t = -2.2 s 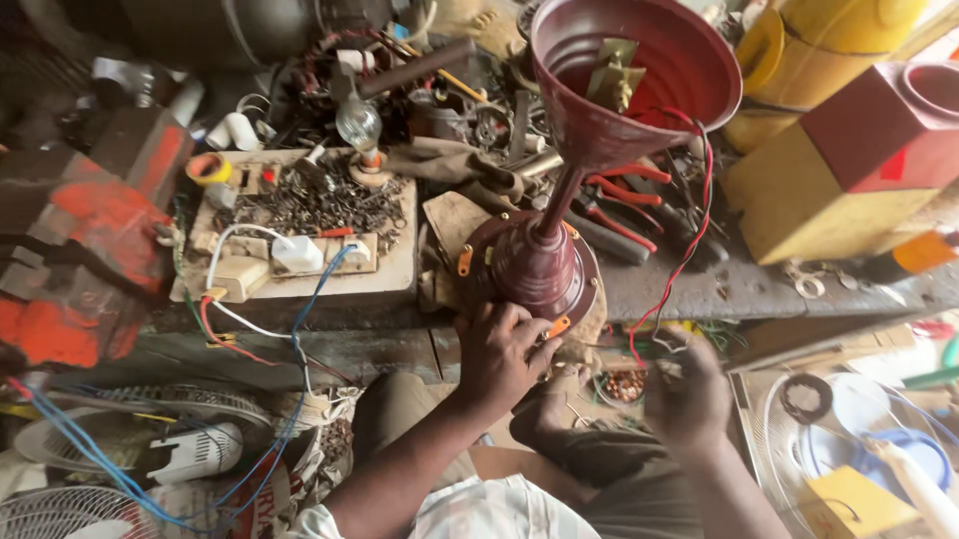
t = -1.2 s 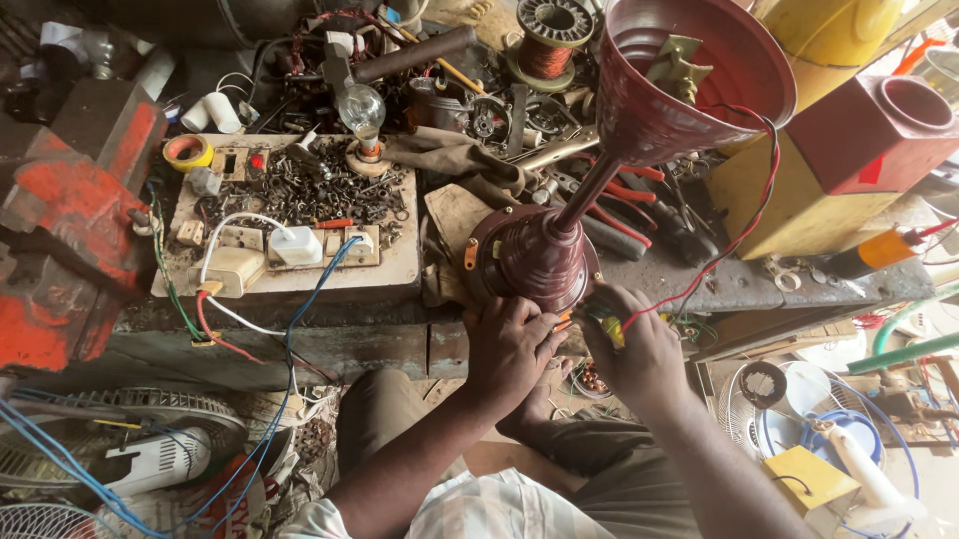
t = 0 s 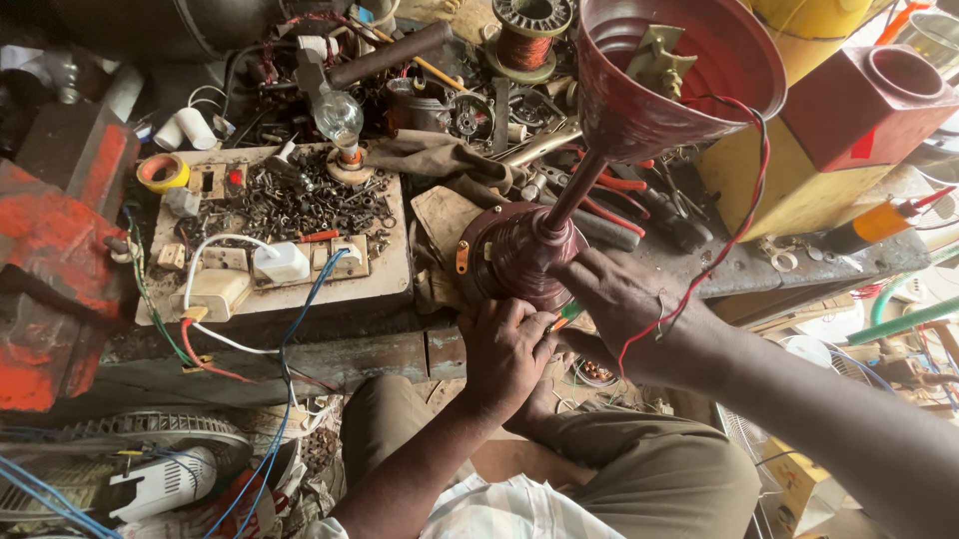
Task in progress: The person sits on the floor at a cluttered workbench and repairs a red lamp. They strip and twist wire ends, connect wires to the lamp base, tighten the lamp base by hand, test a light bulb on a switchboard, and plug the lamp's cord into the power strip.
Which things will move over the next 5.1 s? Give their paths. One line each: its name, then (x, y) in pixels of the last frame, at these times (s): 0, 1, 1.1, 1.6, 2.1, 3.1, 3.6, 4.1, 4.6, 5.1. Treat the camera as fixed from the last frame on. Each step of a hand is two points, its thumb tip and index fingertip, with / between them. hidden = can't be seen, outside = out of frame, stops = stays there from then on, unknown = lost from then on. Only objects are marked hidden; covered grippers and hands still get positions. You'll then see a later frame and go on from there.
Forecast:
right hand: (569, 338)/(548, 282) (578, 311)/(575, 269) (574, 310)/(578, 282) (574, 311)/(566, 291) (567, 308)/(573, 278) (561, 318)/(561, 278) (556, 320)/(549, 255) (558, 328)/(548, 258) (571, 323)/(560, 254) (571, 323)/(567, 256)

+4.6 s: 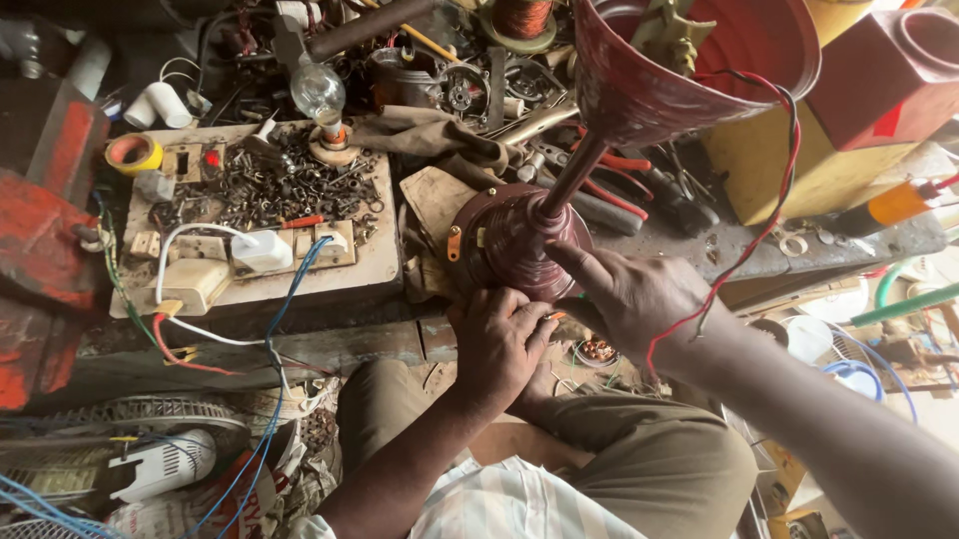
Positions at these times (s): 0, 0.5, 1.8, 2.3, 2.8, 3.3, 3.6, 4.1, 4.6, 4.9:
maroon lamp-like fixture with cone, stem and round base: (574, 172) (572, 175) (554, 175) (539, 180) (538, 183) (554, 179) (563, 174) stops
green-handled screwdriver: hidden hidden (603, 230) (590, 259) (633, 315) (699, 335) (652, 323) (625, 285) (614, 288) (614, 285)
left hand: (555, 325)/(548, 307) (555, 325)/(546, 308) (554, 323)/(541, 292) (500, 318)/(493, 288) (537, 338)/(526, 310) (541, 334)/(552, 309) (523, 330)/(518, 309) (568, 320)/(580, 274) (562, 321)/(570, 275) (562, 322)/(571, 279)
right hand: (565, 316)/(554, 242) (565, 315)/(561, 244) (617, 232)/(611, 217) (602, 268)/(592, 257) (636, 336)/(648, 323) (692, 342)/(703, 320) (665, 334)/(695, 291) (612, 298)/(630, 245) (591, 302)/(623, 263) (589, 299)/(620, 259)

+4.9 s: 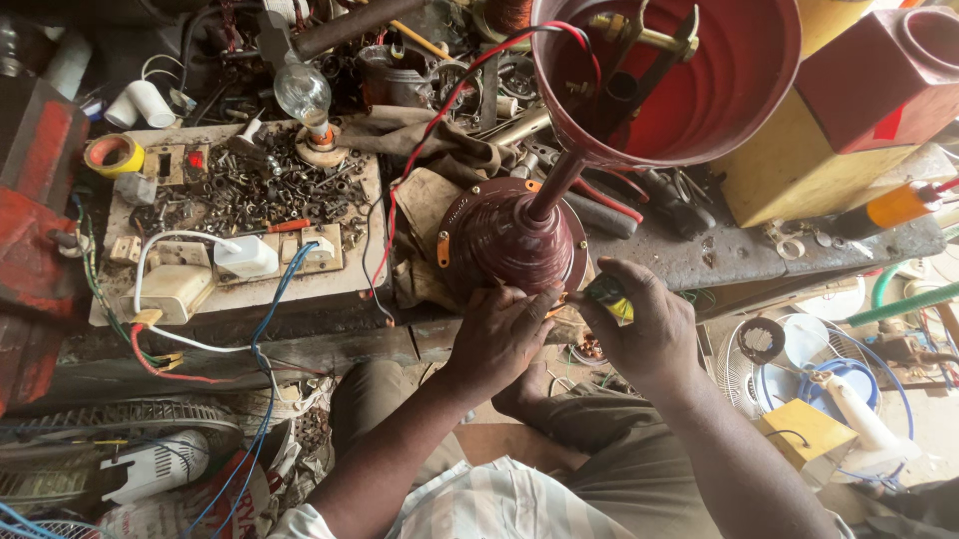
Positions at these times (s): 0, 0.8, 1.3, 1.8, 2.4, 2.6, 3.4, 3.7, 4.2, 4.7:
green-handled screwdriver: (602, 290) (598, 288) (585, 299) (576, 298) (570, 295) (568, 293) (569, 295) (570, 296) (576, 293) (584, 294)
left hand: (551, 326)/(559, 284) (547, 326)/(555, 283) (547, 326)/(553, 280) (549, 323)/(548, 280) (550, 324)/(546, 300) stops
right hand: (577, 304)/(608, 264) (572, 300)/(603, 259) (574, 325)/(594, 278) (567, 312)/(579, 267) (564, 308)/(564, 286) (583, 314)/(546, 273) (573, 298)/(576, 273) (581, 325)/(556, 284) (585, 318)/(565, 282) (594, 331)/(566, 295)

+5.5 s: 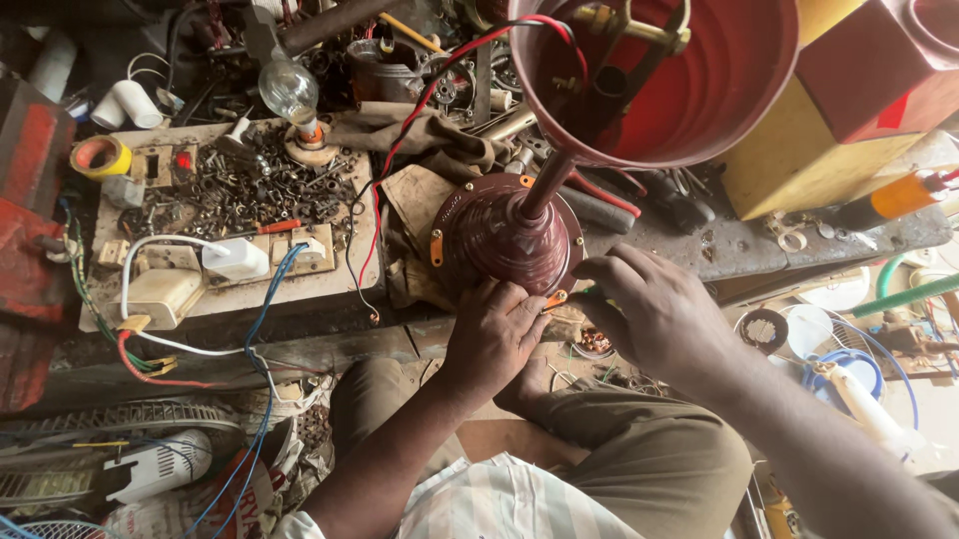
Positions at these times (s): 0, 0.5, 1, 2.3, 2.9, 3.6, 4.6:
maroon lamp-like fixture with cone, stem and round base: (548, 180) (540, 191) (524, 178) (546, 170) stops
green-handled screwdriver: (590, 292) (573, 356) (568, 356) hidden hidden hidden hidden
small metal screw: hidden (549, 314) (553, 309) (538, 400) (526, 402) hidden (470, 330)
left hand: (548, 319)/(543, 303) (551, 318)/(551, 306) (554, 316)/(555, 301) (530, 397)/(538, 402) (521, 404)/(530, 404) (538, 402)/(538, 409) (476, 342)/(470, 331)
right hand: (582, 311)/(580, 272) (591, 333)/(588, 333) (582, 337)/(579, 340) (542, 417)/(545, 403) (532, 419)/(533, 400) (544, 416)/(551, 401) (545, 400)/(546, 382)

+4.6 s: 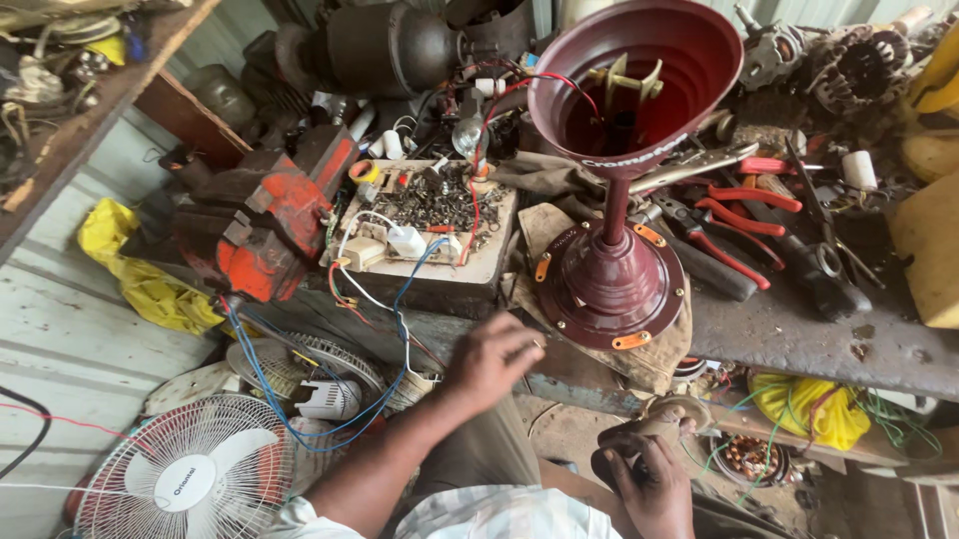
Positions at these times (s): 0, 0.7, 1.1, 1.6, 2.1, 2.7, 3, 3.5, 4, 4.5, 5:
small metal screw: (535, 343) hidden hidden hidden (341, 121) (330, 117) (330, 116) (328, 118) (329, 118) (329, 118) (334, 128)
small orange-red tester screwdriver: (441, 229) (441, 229) (441, 229) (441, 229) (441, 229) (441, 229) (441, 229) (428, 220) (429, 202) (444, 179) (444, 182)
left hand: (537, 354)/(536, 344) (340, 231)/(332, 222) (321, 150)/(312, 139) (348, 135)/(339, 143) (338, 128)/(339, 120) (330, 122)/(330, 113) (329, 122)/(330, 113) (328, 123)/(329, 116) (328, 125)/(331, 115) (327, 125)/(332, 113) (332, 135)/(334, 129)
right hand: (606, 453)/(613, 435) (552, 416)/(559, 394) (572, 414)/(577, 392) (501, 280)/(494, 256) (423, 216)/(415, 202) (434, 212)/(423, 197) (438, 198)/(434, 184) (415, 215)/(411, 210) (421, 197)/(431, 192) (436, 190)/(442, 184) (427, 214)/(420, 198)

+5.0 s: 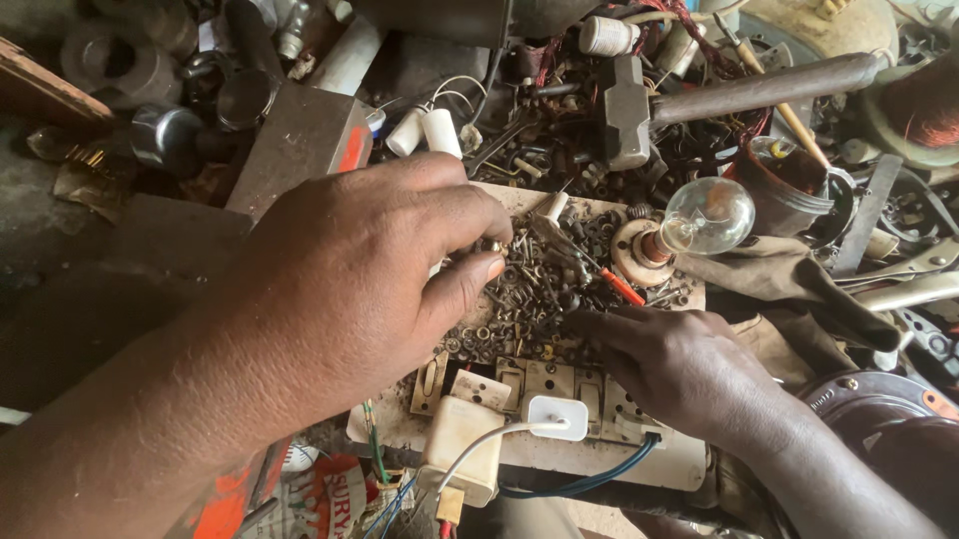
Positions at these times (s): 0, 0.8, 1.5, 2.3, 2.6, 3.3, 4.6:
small metal screw: (493, 246) (556, 295) (595, 326) (593, 295) (593, 288) hidden hidden
left hand: (495, 272)/(487, 242) (539, 378)/(538, 364) (591, 342)/(573, 319) (592, 307)/(584, 283) (583, 301)/(576, 280) (569, 316)/(576, 303) (567, 328)/(576, 318)
right hand: (597, 359)/(566, 311) (601, 364)/(573, 333) (611, 376)/(578, 341) (635, 333)/(607, 294) (651, 320)/(640, 301) (647, 349)/(622, 316) (640, 358)/(626, 315)

